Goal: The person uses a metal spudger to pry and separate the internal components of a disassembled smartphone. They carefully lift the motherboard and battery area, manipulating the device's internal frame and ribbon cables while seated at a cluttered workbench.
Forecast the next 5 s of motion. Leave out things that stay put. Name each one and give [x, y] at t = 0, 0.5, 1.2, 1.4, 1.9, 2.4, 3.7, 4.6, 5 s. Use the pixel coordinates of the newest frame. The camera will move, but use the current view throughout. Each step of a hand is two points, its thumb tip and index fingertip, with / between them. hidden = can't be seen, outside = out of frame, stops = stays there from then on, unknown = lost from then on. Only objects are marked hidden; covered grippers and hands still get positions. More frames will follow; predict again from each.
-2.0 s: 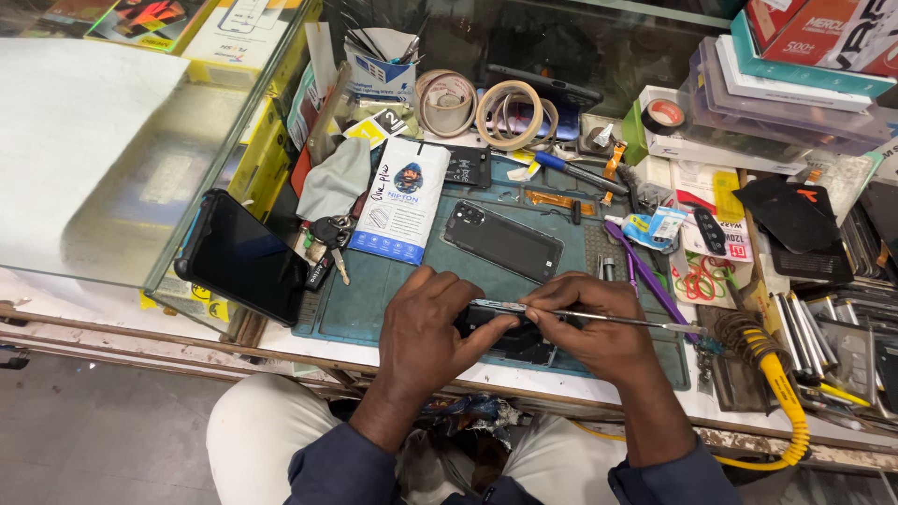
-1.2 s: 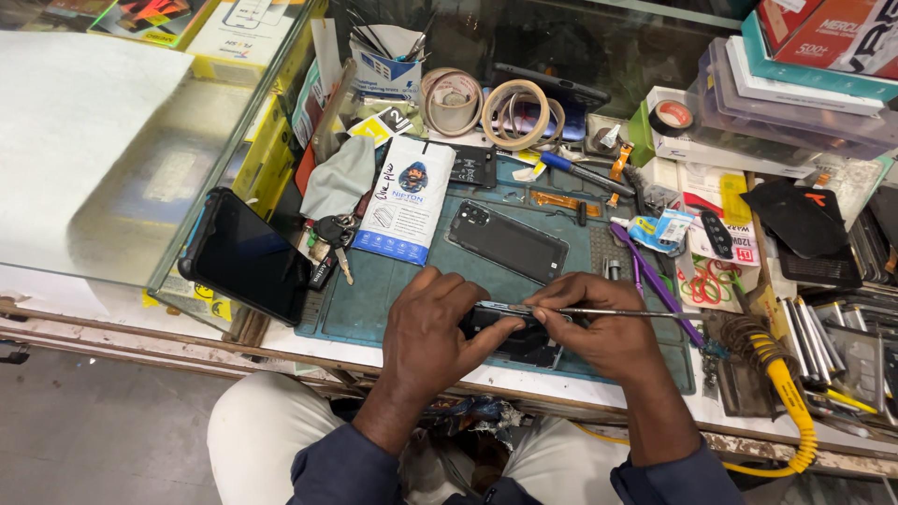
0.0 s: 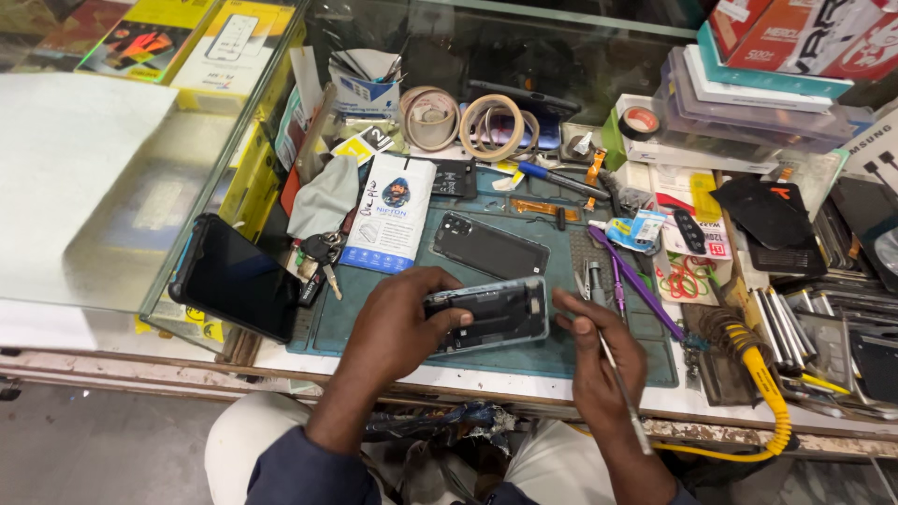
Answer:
opened smartphone with exposed internals: [485, 316] [491, 350] [470, 345] [471, 345] [475, 348] [461, 342] stops
thin metal spudger: [612, 365] [598, 307] [542, 368] [536, 368] [605, 382] [564, 419] [565, 401] [559, 396] [556, 396]
left hand: [468, 321]/[454, 295] [492, 381]/[495, 365] [535, 417]/[529, 378] [519, 416]/[522, 396] [438, 403]/[421, 320] [437, 377]/[426, 304] stops
right hand: [577, 322]/[570, 300] [511, 297]/[540, 270] [494, 385]/[515, 346] [492, 384]/[514, 349] [561, 354]/[520, 337] [518, 398]/[514, 385] [516, 393]/[515, 386] [514, 385]/[513, 383] [510, 384]/[515, 383]

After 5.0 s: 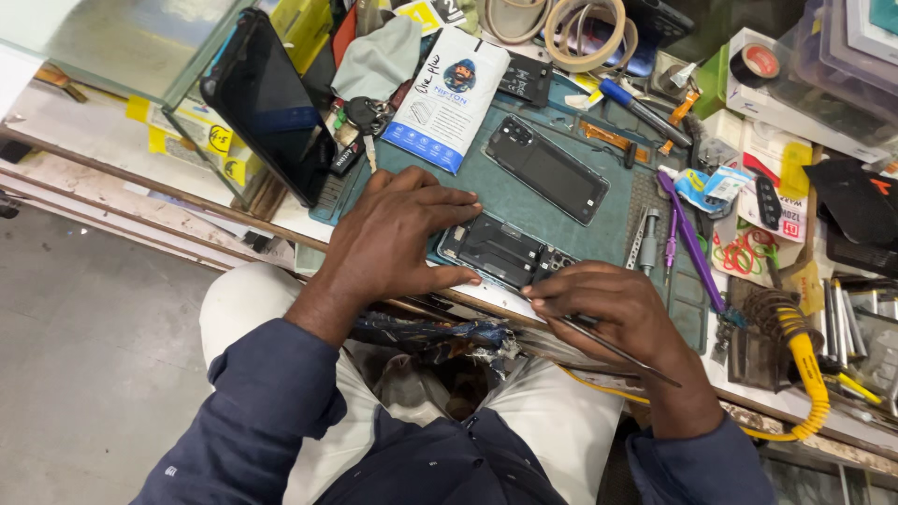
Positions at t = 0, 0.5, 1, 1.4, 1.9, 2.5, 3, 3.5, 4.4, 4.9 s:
left hand: [470, 287]/[473, 211] [467, 286]/[472, 210] [467, 287]/[473, 211] [468, 286]/[473, 212] [469, 291]/[478, 215] [483, 299]/[492, 290] [492, 283]/[490, 275] [461, 234]/[452, 232] [445, 238]/[434, 224] [446, 237]/[432, 227]
right hand: [542, 313]/[549, 313] [545, 316]/[547, 310] [535, 316]/[542, 311] [538, 316]/[540, 308] [535, 308]/[536, 302] [543, 312]/[541, 297] [539, 322]/[542, 308] [535, 323]/[541, 314] [535, 316]/[540, 310] [528, 313]/[530, 308]

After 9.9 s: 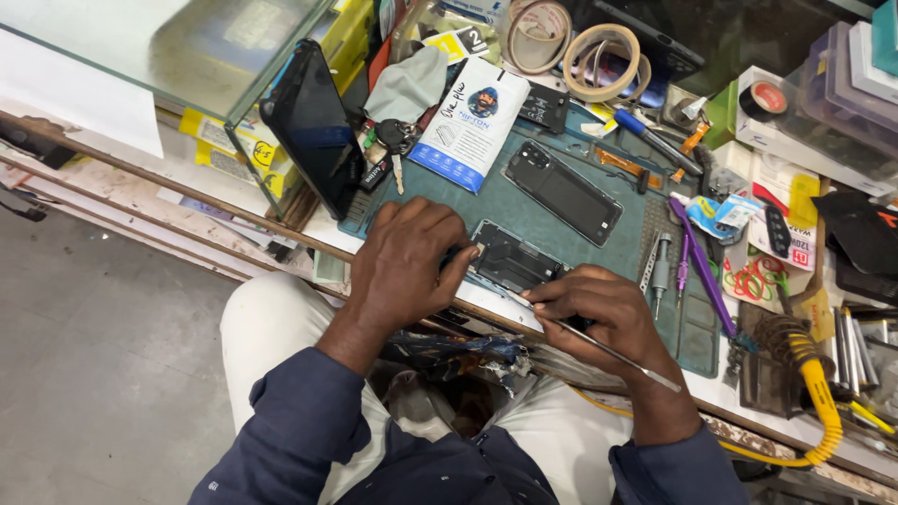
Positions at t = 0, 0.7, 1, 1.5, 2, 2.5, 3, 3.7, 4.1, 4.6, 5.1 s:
thin metal spudger: [592, 341] [591, 338] [585, 338] [591, 339] [593, 341] [592, 337] [590, 337] [592, 340] [574, 335] [558, 329] [558, 327]
right hand: [538, 322]/[545, 316] [535, 320]/[539, 312] [532, 320]/[538, 313] [538, 324]/[544, 317] [539, 323]/[546, 316] [539, 322]/[546, 316] [536, 323]/[543, 316] [537, 323]/[546, 318] [519, 316]/[529, 312] [506, 310]/[516, 303] [504, 312]/[511, 301]

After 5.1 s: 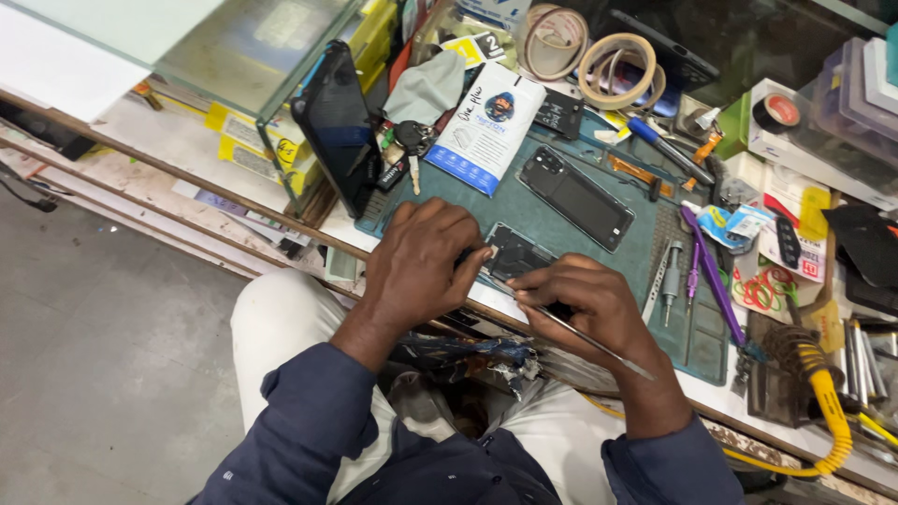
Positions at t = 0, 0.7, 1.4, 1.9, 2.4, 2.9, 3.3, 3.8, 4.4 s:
thin metal spudger: [574, 330] [563, 327] [553, 323] [555, 316] [562, 306] [562, 297] stops
right hand: [520, 313]/[527, 303] [511, 306]/[516, 297] [503, 303]/[509, 295] [503, 290]/[508, 281] [509, 284]/[510, 274] stops

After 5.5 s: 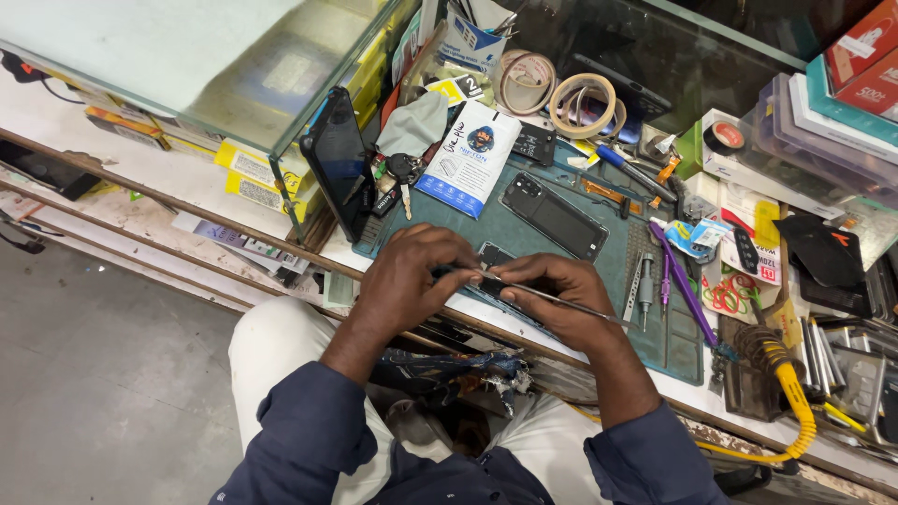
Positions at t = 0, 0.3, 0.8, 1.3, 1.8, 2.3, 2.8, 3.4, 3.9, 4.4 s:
thin metal spudger: [549, 297] [541, 286] [551, 294] [553, 286] [549, 295] [555, 286] [678, 308] [692, 429] [634, 400] [634, 395]
left hand: [476, 278]/[469, 267] [456, 252]/[452, 257] [451, 249]/[446, 251] [452, 250]/[451, 251] [443, 269]/[459, 257] [466, 275]/[455, 275] [465, 273]/[473, 255] [501, 321]/[508, 239] [515, 330]/[499, 239] [516, 321]/[505, 236]
right hand: [506, 294]/[507, 281] [513, 290]/[513, 280] [506, 291]/[511, 287] [509, 283]/[511, 278] [504, 302]/[508, 297] [519, 292]/[518, 282] [681, 307]/[664, 288] [654, 390]/[670, 380] [602, 381]/[608, 370] [587, 368]/[597, 363]

